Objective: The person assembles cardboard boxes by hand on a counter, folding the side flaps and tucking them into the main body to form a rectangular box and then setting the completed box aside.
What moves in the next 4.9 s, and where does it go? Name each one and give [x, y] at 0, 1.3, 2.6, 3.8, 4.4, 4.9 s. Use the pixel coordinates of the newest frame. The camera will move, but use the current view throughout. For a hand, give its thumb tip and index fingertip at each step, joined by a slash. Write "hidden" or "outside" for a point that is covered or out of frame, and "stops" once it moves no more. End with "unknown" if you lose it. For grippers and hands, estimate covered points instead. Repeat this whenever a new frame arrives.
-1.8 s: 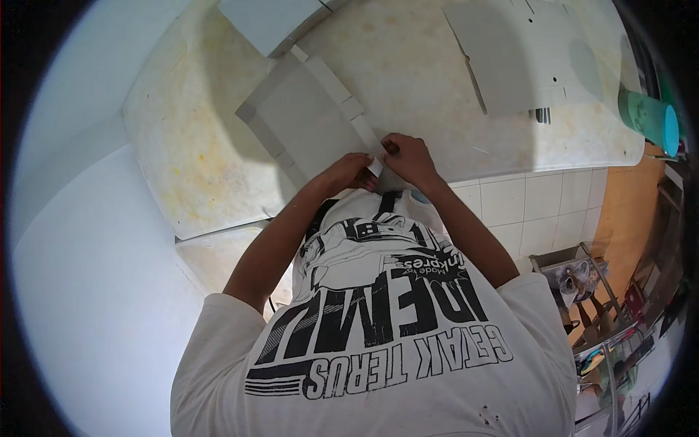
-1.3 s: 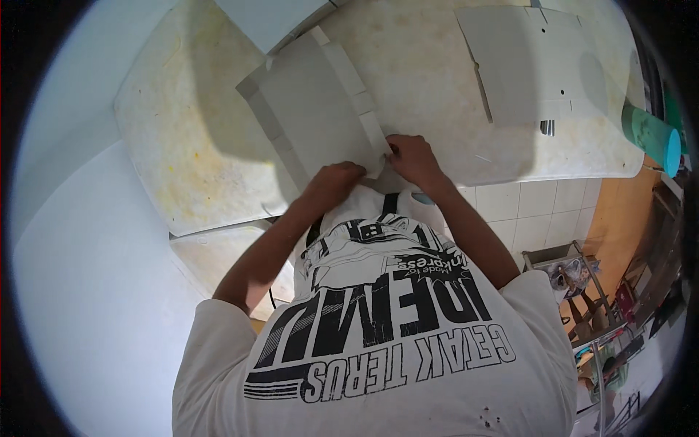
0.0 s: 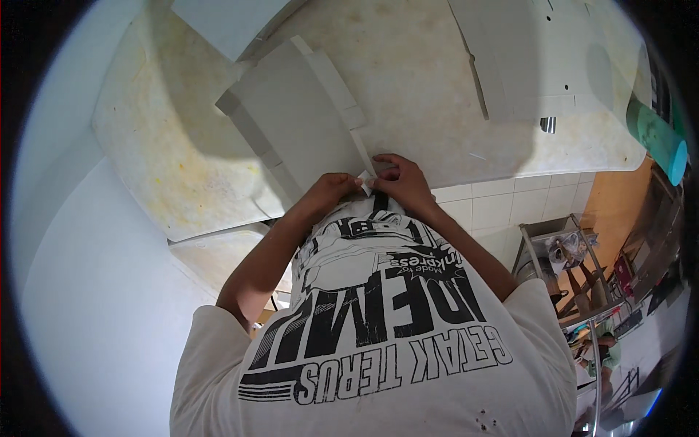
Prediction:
gray cardboard box blank: [300, 122] [296, 130] [306, 124] [329, 123] [329, 114] [328, 106]
left hand: [361, 178]/[362, 191] [360, 191]/[360, 187] [372, 162]/[371, 162] [320, 186]/[320, 182] [318, 179]/[324, 180] [327, 175]/[338, 175]
right hand: [374, 181]/[377, 159] [376, 190]/[376, 163] [380, 174]/[388, 171] [398, 166]/[399, 151] [336, 193]/[334, 185] [335, 174]/[334, 160]

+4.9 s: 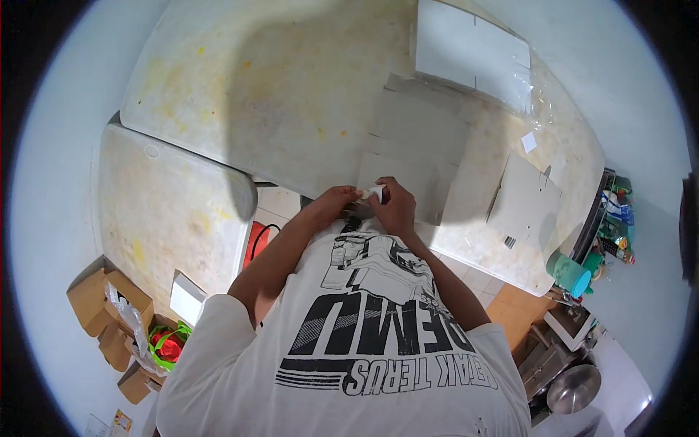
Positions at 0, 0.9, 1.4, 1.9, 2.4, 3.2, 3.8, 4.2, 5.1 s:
gray cardboard box blank: [415, 149] [395, 163] [375, 163] [373, 162] [378, 162] [373, 161] [410, 149] [409, 145] [418, 140]
left hand: [361, 190]/[363, 197] [345, 210]/[340, 212] [330, 217]/[324, 222] [331, 220]/[320, 225] [333, 217]/[321, 223] [326, 219]/[316, 220] [365, 183]/[359, 178] [366, 193]/[357, 190] [377, 167]/[370, 163]
right hand: [373, 193]/[379, 184] [355, 212]/[359, 203] [333, 217]/[346, 187] [338, 218]/[348, 186] [339, 223]/[341, 205] [334, 222]/[338, 205] [377, 195]/[382, 182] [379, 199]/[383, 188] [370, 198]/[377, 188]

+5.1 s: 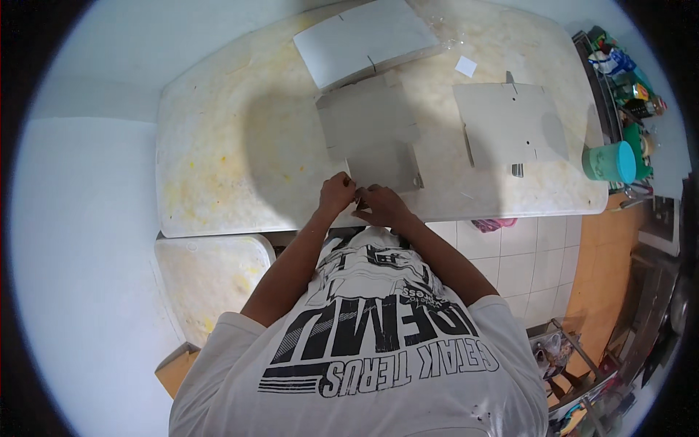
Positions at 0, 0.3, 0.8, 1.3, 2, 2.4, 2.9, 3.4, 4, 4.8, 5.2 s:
gray cardboard box blank: [371, 138] [375, 135] [382, 137] [382, 142] [377, 148] [379, 151] [377, 151] [375, 151] [368, 154] [382, 146] [381, 148]
left hand: [353, 179]/[349, 180] [355, 192]/[359, 185] [372, 192]/[369, 187] [376, 202]/[367, 195] [368, 211]/[355, 201] [363, 214]/[351, 205] [362, 213]/[350, 204] [359, 209]/[343, 200] [350, 214]/[337, 205] [348, 200]/[344, 194] [342, 197]/[343, 193]
right hand: [359, 208]/[362, 196] [368, 199]/[371, 186] [383, 196]/[385, 187] [384, 199]/[386, 184] [373, 207]/[374, 193] [374, 211]/[376, 196] [369, 208]/[373, 195] [366, 211]/[371, 198] [355, 212]/[358, 203] [363, 195]/[361, 192] [353, 193]/[352, 184]

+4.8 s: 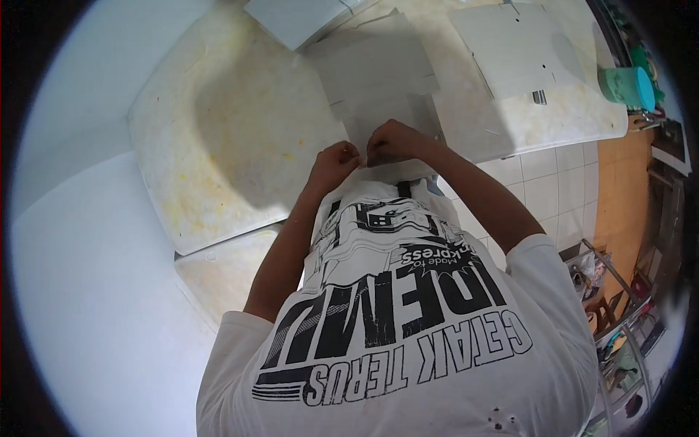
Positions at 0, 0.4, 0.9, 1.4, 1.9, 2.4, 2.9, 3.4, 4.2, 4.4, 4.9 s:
gray cardboard box blank: [382, 94] [381, 96] [383, 105] [385, 108] [383, 114] [389, 115] stops
left hand: [360, 162]/[354, 156] [353, 160]/[352, 154] [350, 170]/[339, 164] [352, 174]/[345, 172] [352, 181]/[346, 177] [355, 178]/[347, 169] [355, 178]/[351, 178] [353, 181]/[346, 178] [348, 170]/[343, 171] stops
right hand: [375, 153]/[372, 149] [363, 153]/[360, 143] [362, 179]/[361, 164] [360, 181]/[361, 167] [360, 185]/[358, 176] [362, 178]/[363, 167] [362, 178]/[362, 155] [361, 175]/[360, 157] [364, 165]/[364, 158] [430, 147]/[434, 144] [418, 178]/[432, 179]

